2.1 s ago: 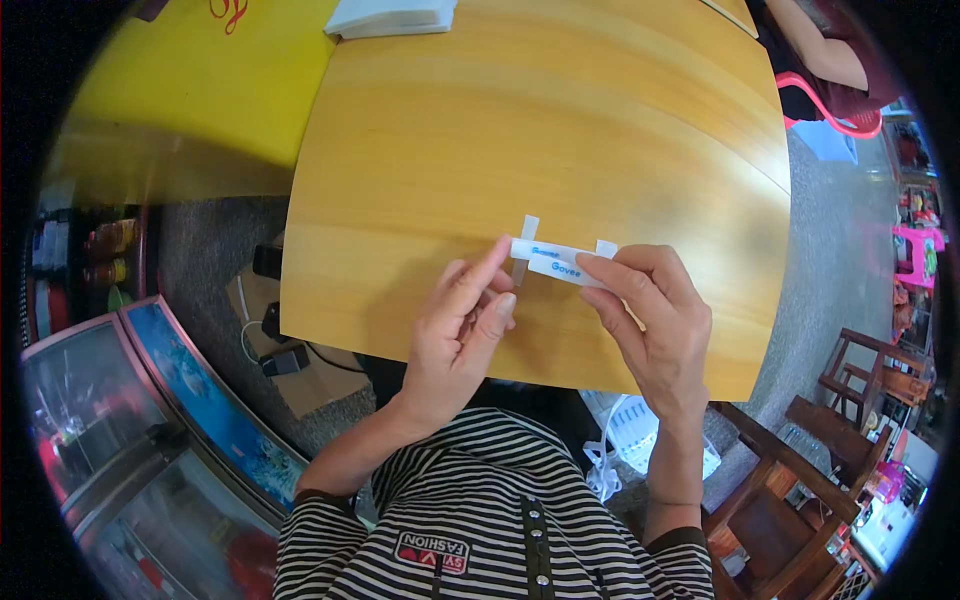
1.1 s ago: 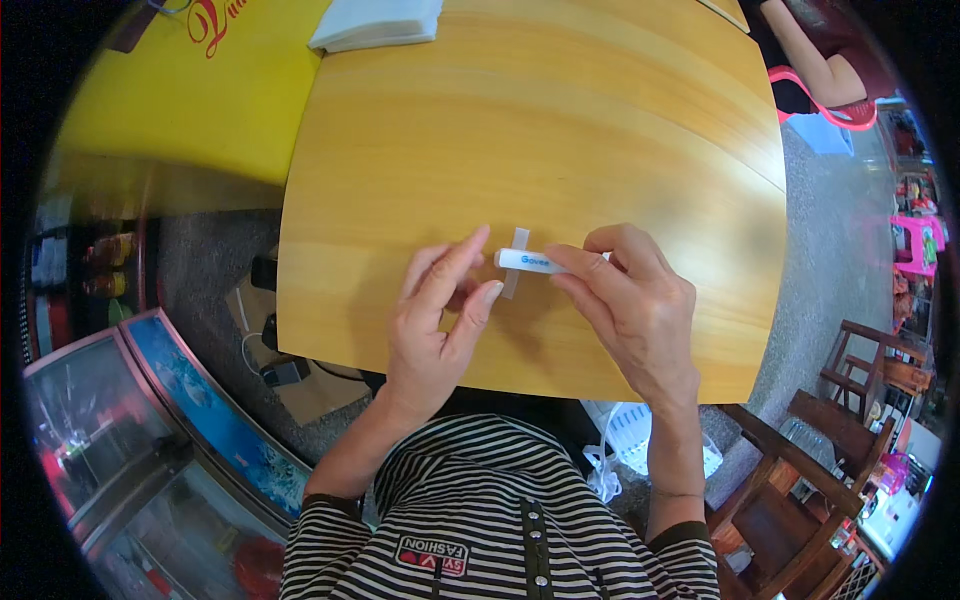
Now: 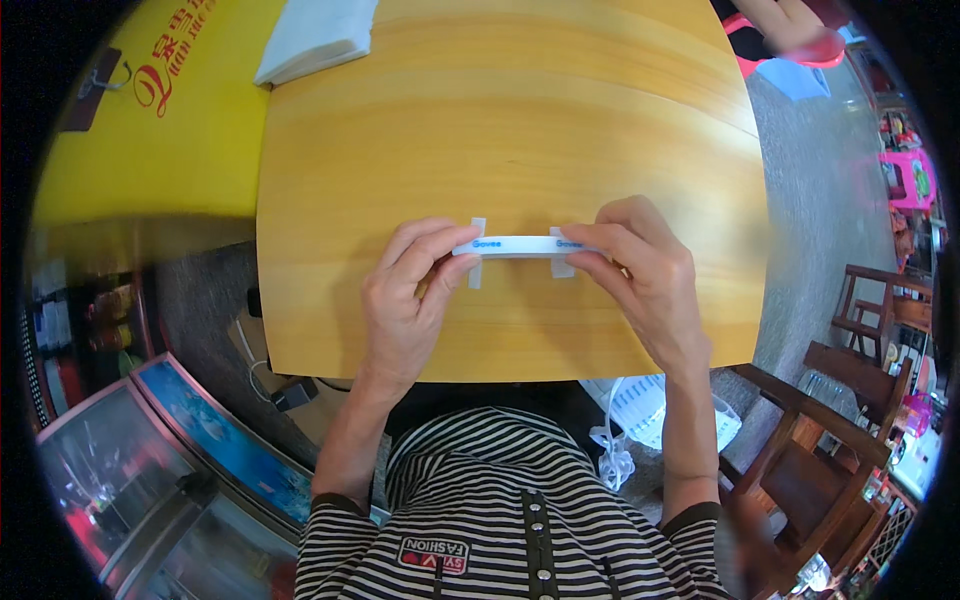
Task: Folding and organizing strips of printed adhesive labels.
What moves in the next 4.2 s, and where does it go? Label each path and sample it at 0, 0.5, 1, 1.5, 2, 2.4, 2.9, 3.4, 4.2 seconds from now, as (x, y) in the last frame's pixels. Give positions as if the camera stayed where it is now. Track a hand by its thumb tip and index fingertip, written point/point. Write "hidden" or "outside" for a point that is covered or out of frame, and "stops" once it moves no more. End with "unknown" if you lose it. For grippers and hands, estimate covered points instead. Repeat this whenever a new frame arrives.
stack of white printed labels: (522, 246) (539, 246) (525, 242) (533, 248) (530, 251) (523, 275) (351, 202) (307, 178) (335, 180)
left hand: (471, 257)/(473, 229) (496, 288)/(519, 224) (499, 263)/(532, 203) (510, 272)/(550, 221) (513, 272)/(541, 234) (498, 282)/(536, 250) (351, 185)/(360, 169) (299, 176)/(266, 146) (349, 228)/(283, 176)
right hand: (576, 259)/(578, 234) (588, 277)/(603, 213) (575, 286)/(619, 216) (576, 283)/(604, 231) (577, 258)/(585, 251) (572, 288)/(583, 276) (525, 304)/(520, 270) (493, 303)/(484, 284) (362, 158)/(349, 118)

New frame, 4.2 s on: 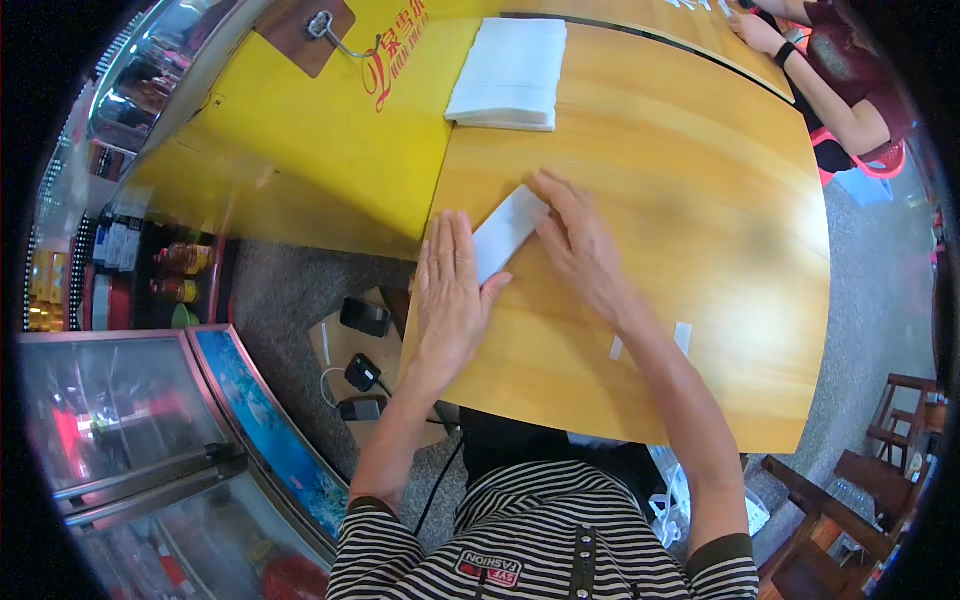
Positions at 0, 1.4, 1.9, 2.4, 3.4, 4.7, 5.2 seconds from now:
stack of white printed labels: (502, 232) (501, 243) (516, 237) (432, 203) (509, 254) stops
long white sheet of blue-printed labels: (746, 507) (746, 507) (746, 507) (746, 507) (693, 514) (715, 533) (702, 532)
white ladder-like waste trim strip: (663, 517) (663, 517) (663, 517) (663, 517) (672, 552) (685, 531) (665, 533)
left hand: (503, 278)/(460, 213) (434, 242)/(420, 208) (511, 267)/(508, 211) (450, 226)/(431, 185) (637, 473)/(636, 469) (667, 516)/(667, 510) (660, 521)/(660, 514)
right hand: (535, 222)/(531, 183) (528, 242)/(515, 210) (651, 489)/(643, 477) outside (628, 515)/(650, 511) (667, 540)/(677, 534) (649, 549)/(660, 539)

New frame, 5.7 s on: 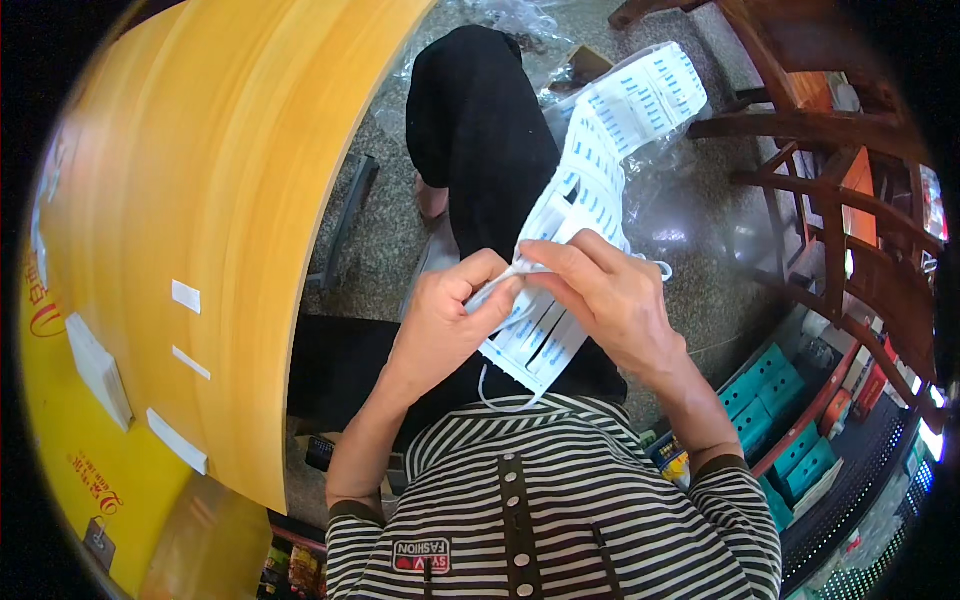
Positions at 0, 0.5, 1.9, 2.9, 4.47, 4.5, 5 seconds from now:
long white sheet of blue-printed labels: (588, 195) (585, 225) (611, 151) (610, 151) (635, 129) (635, 129) (623, 122)
white ladder-like waste trim strip: (657, 270) (591, 206) (658, 195) (691, 145) (798, 70) (799, 70) (797, 139)
left hand: (517, 283)/(511, 288) (509, 295)/(503, 294) (543, 225)/(517, 144) (559, 231)/(524, 166) (535, 243)/(498, 185) (534, 243)/(497, 185) (537, 240)/(500, 175)
right hand: (546, 282)/(541, 255) (600, 178)/(589, 200) (684, 116)/(663, 129) (721, 84)/(727, 106) unknown

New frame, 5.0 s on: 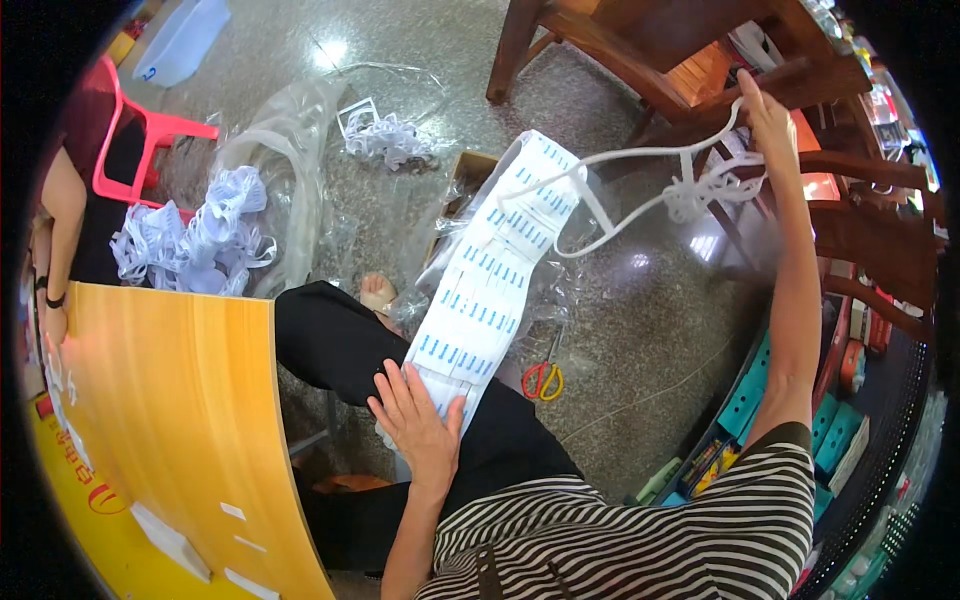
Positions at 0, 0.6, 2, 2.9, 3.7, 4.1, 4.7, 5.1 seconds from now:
long white sheet of blue-printed labels: (492, 270) (508, 270) (440, 390) (443, 386) (443, 385) (445, 362) (460, 360) (459, 351)
white ladder-like waste trim strip: (682, 187) (576, 253) stops
small bunch of white label strips: hidden hidden hidden (421, 438) (434, 430) (456, 381) (486, 339) (467, 430)
left hand: (459, 399)/(405, 367) (454, 409)/(417, 366) (405, 464)/(408, 437) (415, 456)/(422, 440) (422, 462)/(431, 451) (414, 450)/(423, 437) (405, 447)/(407, 427) (442, 416)/(446, 401)
right hand: (742, 83)/(743, 97) (653, 220)/(660, 232) (490, 410)/(502, 411) (416, 458)/(416, 436) (441, 418)/(446, 422) (467, 359)/(465, 377) (527, 294)/(512, 301) (486, 431)/(483, 424)

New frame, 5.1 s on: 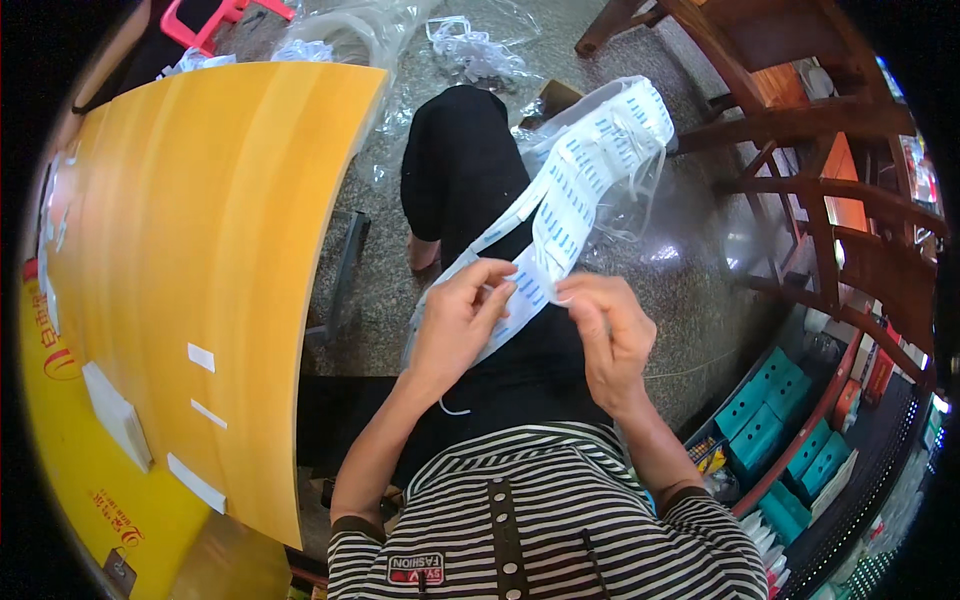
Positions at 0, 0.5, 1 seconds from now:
small bunch of white label strips: (552, 294) (566, 265) (558, 269)
left hand: (510, 288)/(514, 277) (542, 260)/(529, 232) (538, 266)/(521, 257)
right hand: (578, 296)/(570, 291) (609, 218)/(585, 240) (606, 245)/(577, 260)

